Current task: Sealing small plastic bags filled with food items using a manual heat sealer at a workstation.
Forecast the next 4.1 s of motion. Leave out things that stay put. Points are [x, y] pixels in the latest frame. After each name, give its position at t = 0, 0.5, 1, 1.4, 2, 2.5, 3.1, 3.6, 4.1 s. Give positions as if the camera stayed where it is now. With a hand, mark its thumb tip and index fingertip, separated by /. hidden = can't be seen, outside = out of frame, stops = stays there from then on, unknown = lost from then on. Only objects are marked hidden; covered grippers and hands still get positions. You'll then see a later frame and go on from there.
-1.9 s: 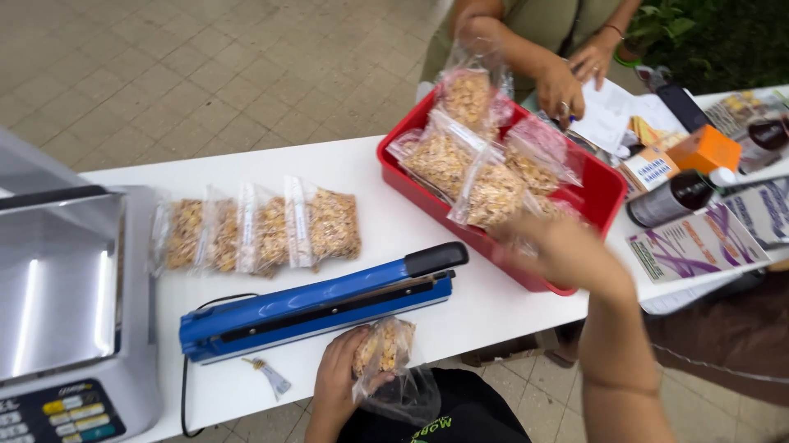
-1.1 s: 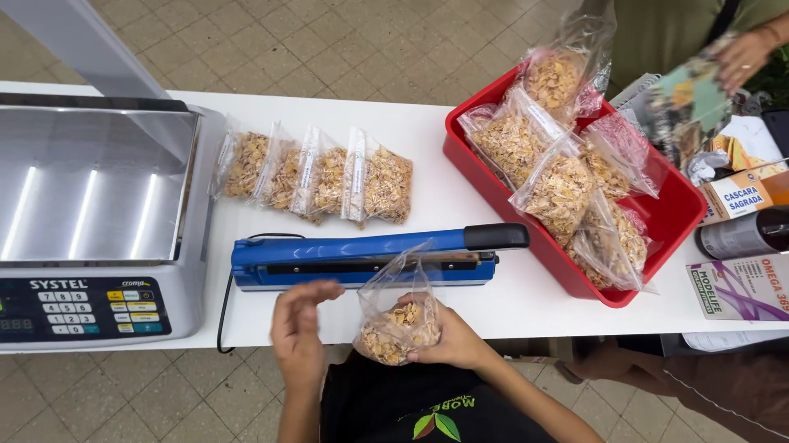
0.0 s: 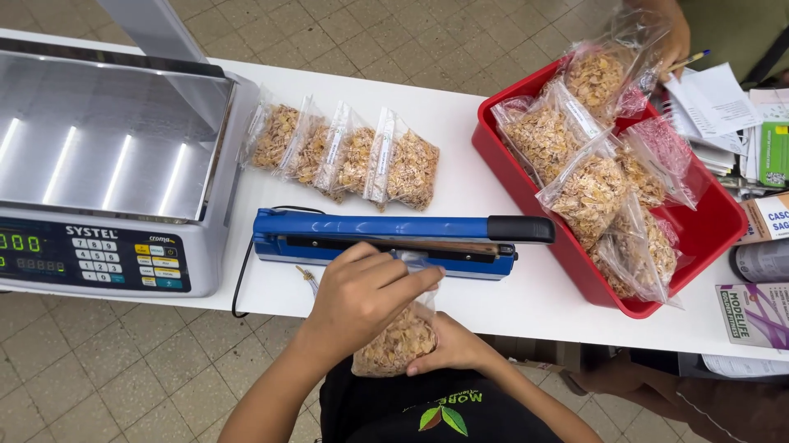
clear plastic bag of cereal flakes: [397, 335] [394, 318] [400, 314] [414, 315] [415, 309] [411, 292] [409, 303] [406, 338] [414, 344]
left hand: [424, 274]/[432, 272] [363, 334]/[357, 294] [399, 350]/[373, 304] [408, 351]/[386, 309] [406, 341]/[391, 302] [389, 311]/[378, 282] [363, 300]/[368, 298] [363, 326]/[369, 330] [381, 322]/[395, 323]
right hand: [407, 372]/[396, 309] [407, 353]/[400, 298] [412, 352]/[409, 289] [422, 354]/[422, 297] [428, 342]/[426, 293] [437, 304]/[438, 284] [456, 297]/[449, 294] [448, 325]/[447, 304] [461, 319]/[460, 321]

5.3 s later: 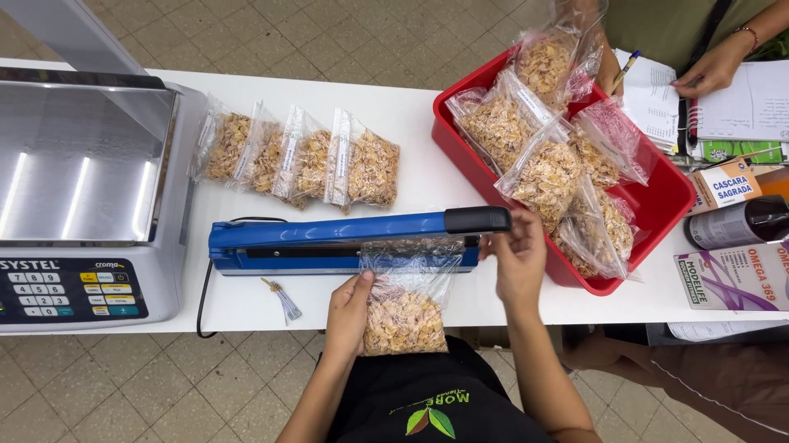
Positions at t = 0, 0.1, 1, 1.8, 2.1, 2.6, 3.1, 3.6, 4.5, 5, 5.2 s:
clear plastic bag of cereal flakes: [403, 313] [404, 313] [402, 306] [398, 294] [393, 289] [386, 285] [387, 280] [387, 280] [398, 282] stops
left hand: [362, 273]/[380, 283] [361, 277]/[378, 286] [367, 261]/[382, 262] [360, 272]/[371, 267] [362, 309]/[353, 285] [395, 326]/[381, 338] [399, 311]/[397, 309] [400, 310]/[395, 317] [383, 311]/[360, 283] [378, 286]/[370, 270] [371, 281]/[351, 280]
right hand: [490, 230]/[506, 212] [489, 215]/[494, 192] [398, 201]/[386, 185] [374, 188]/[371, 176] [368, 186]/[369, 174] [362, 175]/[361, 162] [418, 186]/[418, 151] [438, 206]/[453, 154] [428, 290]/[418, 278] [428, 289]/[419, 277] [427, 297]/[419, 276]

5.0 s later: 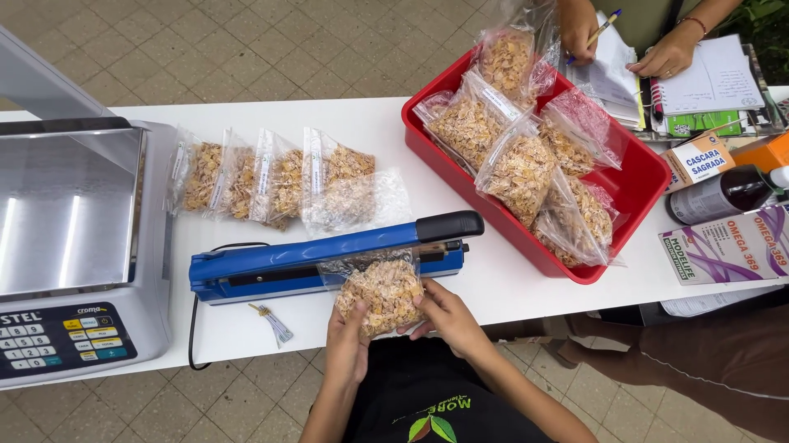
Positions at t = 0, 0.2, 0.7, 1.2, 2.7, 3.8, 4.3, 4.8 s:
left hand: [362, 300]/[355, 284] [354, 296]/[337, 295] [336, 297]/[336, 286] [352, 212]/[371, 212] [394, 233]/[423, 199] [390, 243]/[430, 224] [404, 219]/[422, 213] [398, 202]/[424, 198]
right hand: [413, 297]/[404, 286] [413, 305]/[405, 284] [400, 312]/[399, 282] [399, 315]/[392, 292] [393, 301]/[382, 286] [391, 306]/[385, 286] stops

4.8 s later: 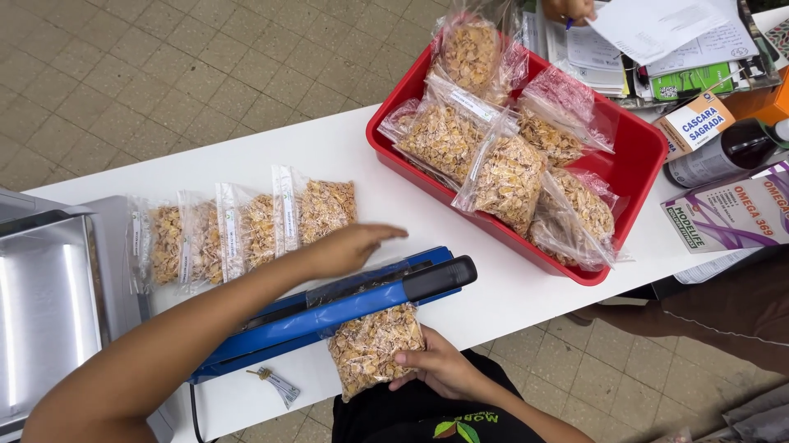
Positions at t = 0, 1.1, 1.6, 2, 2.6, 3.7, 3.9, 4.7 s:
left hand: [379, 247]/[407, 235] [464, 283]/[476, 250] [463, 283]/[475, 249] [438, 329]/[456, 284] [385, 356]/[389, 304] [388, 364]/[380, 319] [366, 363]/[353, 324] [365, 371]/[343, 330]

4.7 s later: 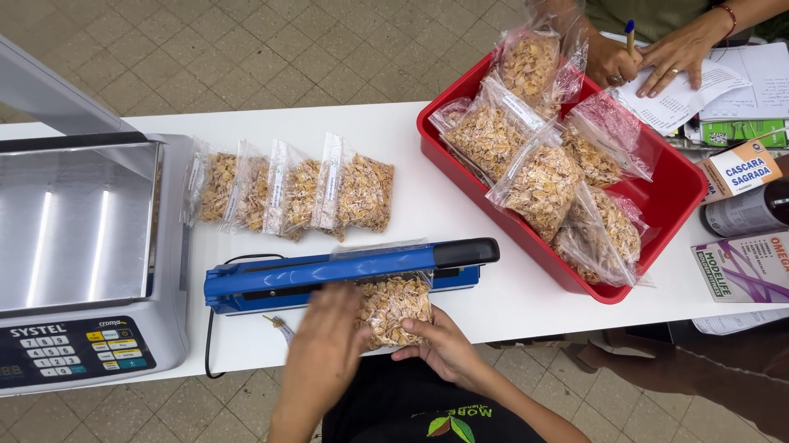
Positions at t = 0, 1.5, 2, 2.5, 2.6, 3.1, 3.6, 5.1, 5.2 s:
left hand: [374, 326]/[360, 288] [444, 331]/[436, 285] [357, 325]/[358, 317] [370, 319]/[367, 310] [364, 314]/[360, 316] [347, 328]/[354, 312] [383, 351]/[388, 354] [389, 332]/[386, 346] [389, 332]/[386, 344]
right hand: [404, 321]/[403, 307] [407, 325]/[402, 305] [403, 333]/[401, 309] [402, 334]/[398, 307] [402, 334]/[398, 309] [402, 327]/[402, 316] [403, 331]/[403, 319] [368, 272]/[338, 249] [378, 270]/[346, 248]

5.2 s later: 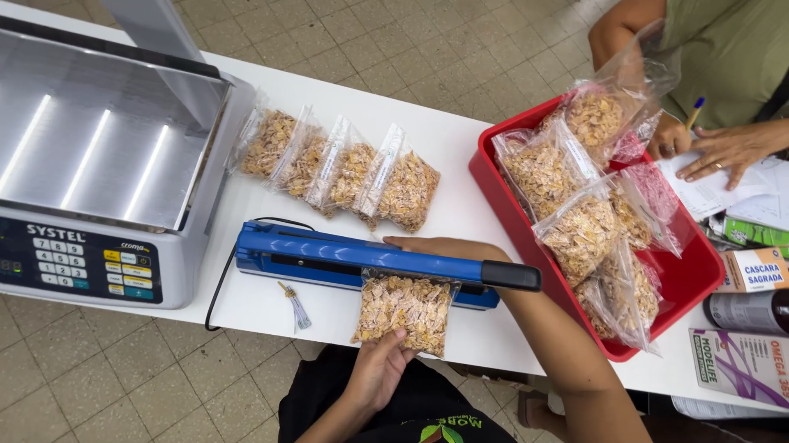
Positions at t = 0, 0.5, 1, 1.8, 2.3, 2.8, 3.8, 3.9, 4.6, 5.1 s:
blue heat sealer with black-handled lever: [372, 262] [372, 262] [372, 262] [353, 268] [351, 266] [352, 265] [360, 265] [362, 267] [366, 268] [371, 270]
right hand: [418, 271]/[389, 242] [430, 242]/[409, 233] [571, 276]/[534, 231] [453, 255]/[443, 235] [449, 252]/[442, 239] [450, 251]/[442, 240] [452, 258]/[445, 250] [452, 261]/[443, 253] [491, 306]/[483, 285] [502, 303]/[500, 278]

